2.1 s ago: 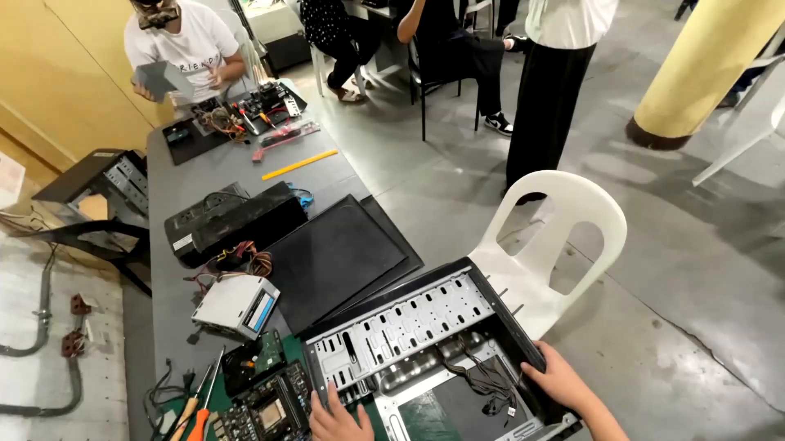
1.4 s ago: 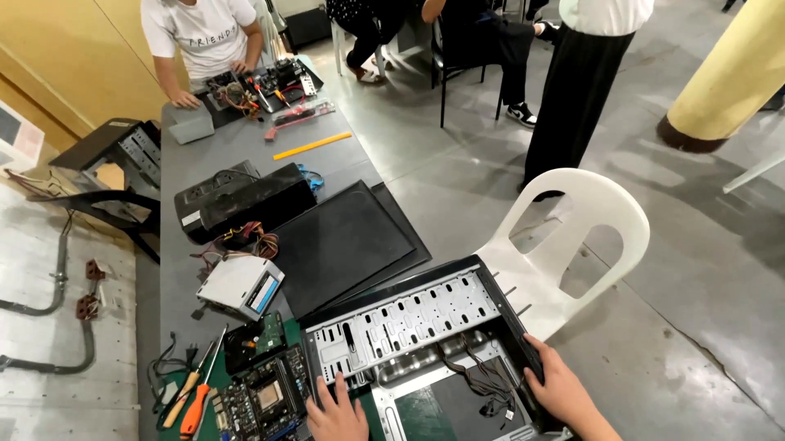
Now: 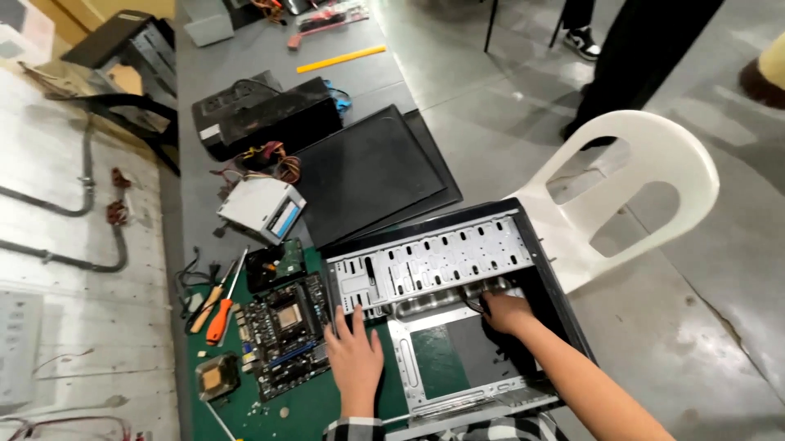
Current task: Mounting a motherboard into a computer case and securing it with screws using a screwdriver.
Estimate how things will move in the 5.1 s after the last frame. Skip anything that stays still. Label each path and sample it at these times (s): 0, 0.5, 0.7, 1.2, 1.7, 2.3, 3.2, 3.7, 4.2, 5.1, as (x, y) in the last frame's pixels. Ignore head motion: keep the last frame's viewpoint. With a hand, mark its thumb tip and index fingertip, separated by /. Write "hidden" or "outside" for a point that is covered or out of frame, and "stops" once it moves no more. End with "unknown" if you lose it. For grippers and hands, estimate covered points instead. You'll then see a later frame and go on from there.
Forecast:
bundle of thin multicolored case wires: (476, 303) (478, 297) (490, 298) (486, 299) (494, 288) (489, 302) (493, 332) (505, 323) (500, 319) (511, 246)
right hand: (484, 314)/(488, 302) (485, 316)/(492, 302) (501, 311)/(503, 303) (487, 304)/(496, 297) (515, 302)/(509, 290) (516, 325)/(511, 310) (522, 364)/(525, 365) (540, 344)/(540, 338) (515, 348)/(525, 332) (537, 243)/(516, 252)

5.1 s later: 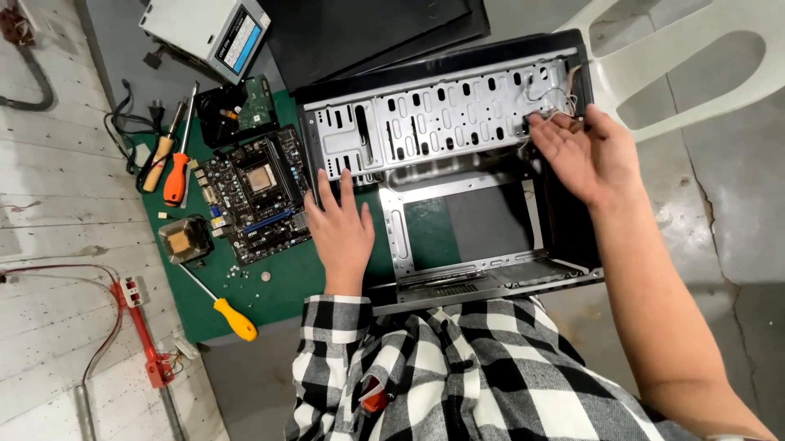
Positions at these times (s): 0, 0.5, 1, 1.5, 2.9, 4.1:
bundle of thin multicolored case wires: (554, 108) (553, 123) (543, 128) (543, 128) (562, 130) (557, 140)
left hand: (360, 205)/(342, 172) (360, 206)/(340, 173) (540, 164)/(525, 135) (542, 147)/(531, 143) (535, 154)/(533, 144) (491, 164)/(497, 152)
right hand: (592, 106)/(557, 117) (544, 128)/(550, 126) (545, 135)/(542, 122) (545, 139)/(551, 119) (572, 127)/(573, 132) (577, 145)/(560, 119)

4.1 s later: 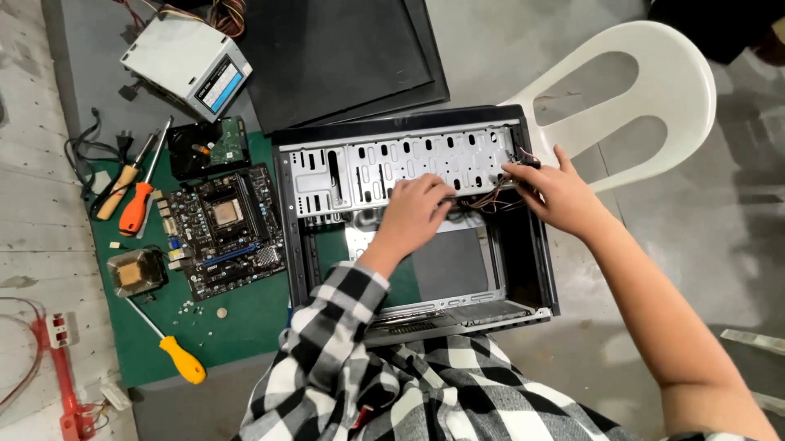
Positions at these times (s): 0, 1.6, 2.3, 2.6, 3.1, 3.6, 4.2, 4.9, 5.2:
black motherboard: (224, 230) (224, 230) (224, 230) (224, 230) (224, 230) (224, 230) (237, 229) (213, 238) (165, 250)

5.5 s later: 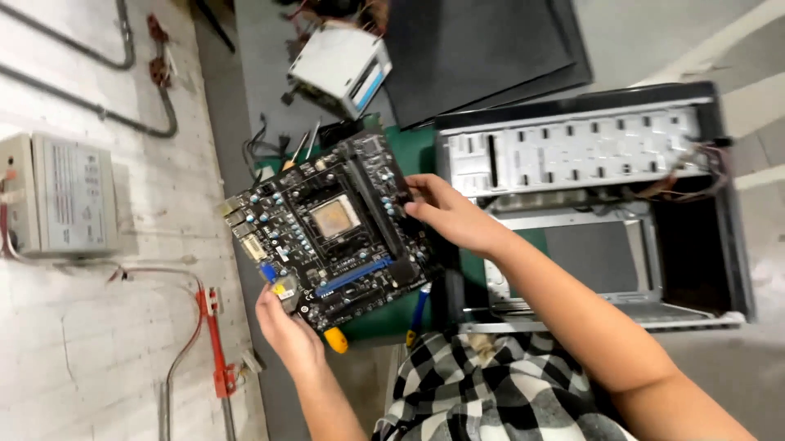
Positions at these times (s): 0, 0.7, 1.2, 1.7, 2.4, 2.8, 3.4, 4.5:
black motherboard: (334, 233) (597, 247) (589, 284) (557, 271) (543, 255) (575, 261) (572, 270) (540, 256)
left hand: (269, 292)/(271, 281) (500, 267)/(490, 250) (486, 336)/(496, 301) (483, 302)/(470, 294) (525, 281)/(509, 280) (558, 301)/(582, 309) (585, 326)/(603, 325) (521, 366)/(534, 366)
right hand: (408, 202)/(408, 178) (715, 260)/(693, 231) (692, 278)/(672, 261) (630, 234)/(616, 237) (573, 205)/(582, 213) (556, 208)/(582, 217) (548, 220)/(549, 215) (528, 221)/(537, 191)

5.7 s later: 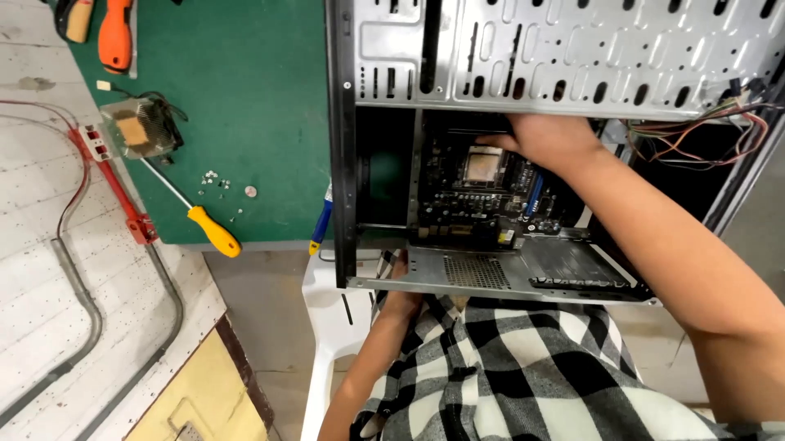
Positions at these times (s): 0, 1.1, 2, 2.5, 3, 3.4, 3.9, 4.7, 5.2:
black motherboard: (493, 186) (488, 180) (477, 180) (479, 176) (476, 174) (479, 176) (478, 185) (477, 191) (464, 195)
left hand: (397, 262)/(408, 256) (426, 251)/(429, 239) (430, 254)/(431, 233) (426, 243)/(426, 229) (414, 242)/(420, 228) (411, 245)/(419, 242) (424, 266)/(425, 247) (393, 243)/(402, 246) (387, 247)/(396, 252)
right hand: (482, 144)/(501, 94) (476, 139)/(489, 79) (473, 140)/(479, 79) (469, 136)/(479, 78) (471, 134)/(482, 82) (476, 132)/(486, 77) (489, 135)/(476, 96) (474, 137)/(493, 83) (482, 144)/(502, 105)

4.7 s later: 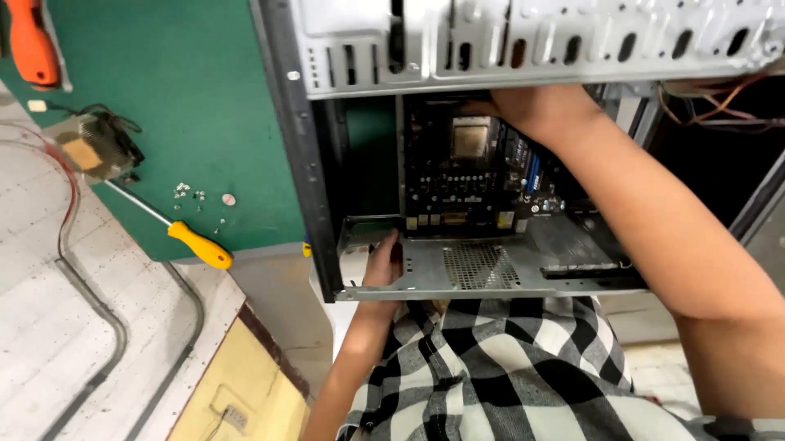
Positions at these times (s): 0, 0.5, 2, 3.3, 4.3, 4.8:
black motherboard: (478, 165) (465, 170) (475, 168) (444, 132) (486, 159) (476, 149)
left hand: (394, 230)/(405, 230) (388, 234)/(399, 237) (412, 207)/(388, 220) (482, 237)/(497, 210) (397, 140)/(383, 107) (400, 107)/(398, 92)
right hand: (469, 105)/(485, 37) (479, 112)/(499, 62) (464, 132)/(472, 86) (492, 123)/(509, 124) (502, 179)/(501, 163) (555, 131)/(574, 88)

